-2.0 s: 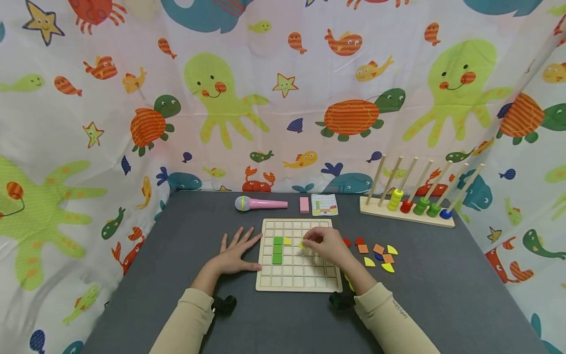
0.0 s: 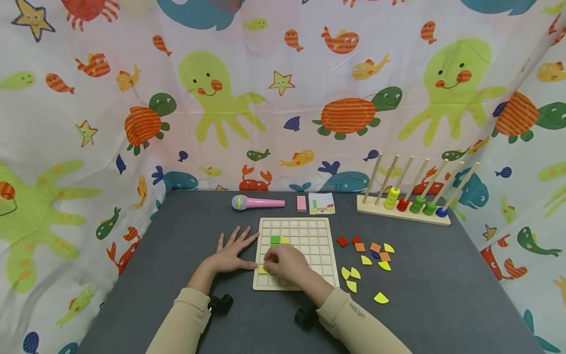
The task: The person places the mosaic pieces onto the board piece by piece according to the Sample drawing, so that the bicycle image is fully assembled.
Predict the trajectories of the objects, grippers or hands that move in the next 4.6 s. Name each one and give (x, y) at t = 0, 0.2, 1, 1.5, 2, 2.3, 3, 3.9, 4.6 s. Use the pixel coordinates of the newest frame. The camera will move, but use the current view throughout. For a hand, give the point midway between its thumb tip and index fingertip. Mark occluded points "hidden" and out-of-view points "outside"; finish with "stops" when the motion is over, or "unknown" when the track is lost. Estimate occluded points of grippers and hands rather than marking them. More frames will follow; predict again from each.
yellow quarter-circle mosaic piece: (380, 298) (380, 298) (380, 298) (380, 298) (380, 298) (380, 298) (379, 297) (362, 254) (335, 241)
right hand: (267, 263) (273, 258) (308, 246) (330, 244) (352, 247) (365, 255) (382, 294) (359, 254) (331, 242)

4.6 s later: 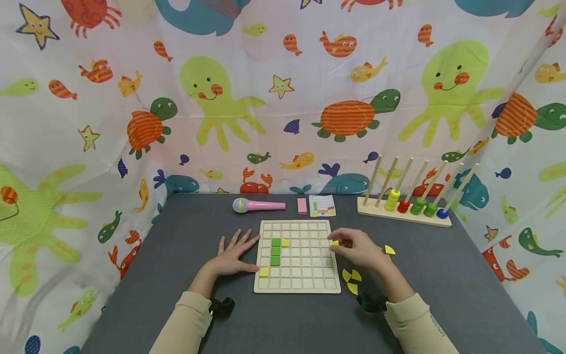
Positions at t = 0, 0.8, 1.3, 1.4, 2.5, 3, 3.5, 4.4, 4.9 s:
yellow quarter-circle mosaic piece: (335, 243) (294, 253) (278, 264) (277, 265) (274, 272) stops
right hand: (331, 245) (297, 253) (281, 263) (280, 263) (280, 268) (301, 259) (326, 254) (353, 286) (350, 282)

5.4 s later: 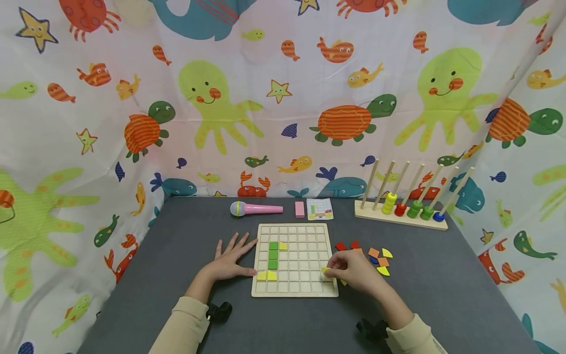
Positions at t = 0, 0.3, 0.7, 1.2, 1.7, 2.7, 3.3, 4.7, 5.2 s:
yellow quarter-circle mosaic piece: (325, 270) (317, 266) (297, 268) (275, 278) (261, 283) stops
right hand: (328, 270) (320, 266) (299, 266) (277, 274) (264, 279) (266, 278) (288, 267) (351, 270) (349, 277)

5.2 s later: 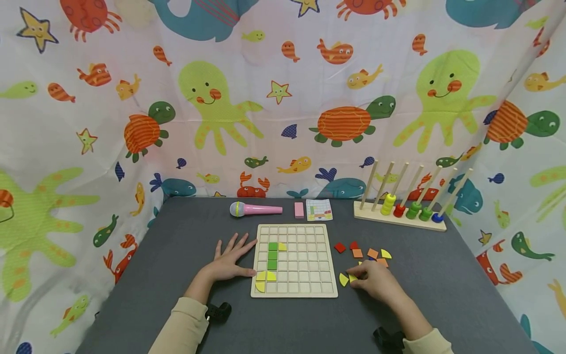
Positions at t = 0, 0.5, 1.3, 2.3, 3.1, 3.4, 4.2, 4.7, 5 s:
yellow quarter-circle mosaic piece: (353, 278) (352, 274) (321, 264) (289, 274) (270, 285) stops
right hand: (349, 277) (352, 276) (320, 264) (291, 273) (275, 280) (274, 282) (275, 280) (290, 265) (300, 258)

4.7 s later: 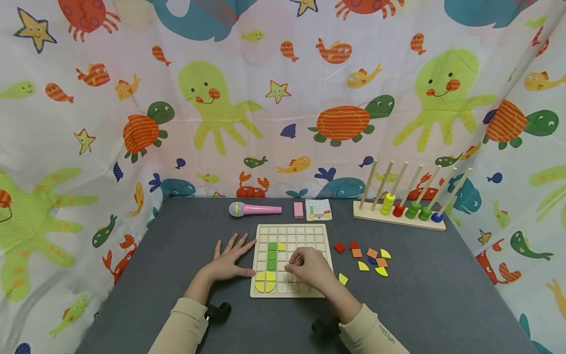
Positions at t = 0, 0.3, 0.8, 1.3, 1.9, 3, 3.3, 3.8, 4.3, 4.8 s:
orange square mosaic piece: (356, 253) (356, 253) hidden hidden (356, 253) (339, 251) (327, 253) (310, 259) (293, 267) (283, 272)
right hand: (290, 265) (300, 258) (324, 247) (347, 244) (359, 250) (343, 250) (329, 251) (313, 256) (296, 263) (286, 267)

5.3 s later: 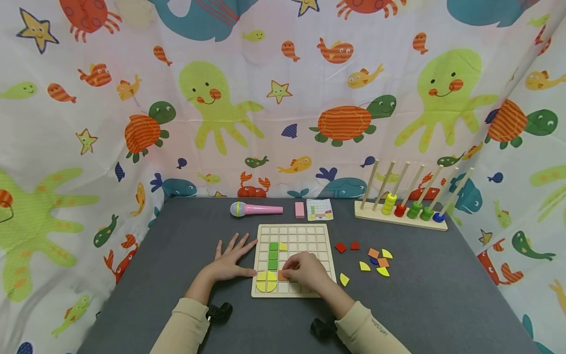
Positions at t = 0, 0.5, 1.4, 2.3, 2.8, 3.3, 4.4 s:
orange square mosaic piece: (373, 253) (373, 253) (373, 253) (373, 253) (372, 253) (374, 253) (344, 249)
right hand: (284, 271) (289, 268) (328, 251) (365, 246) (374, 250) (376, 254) (347, 246)

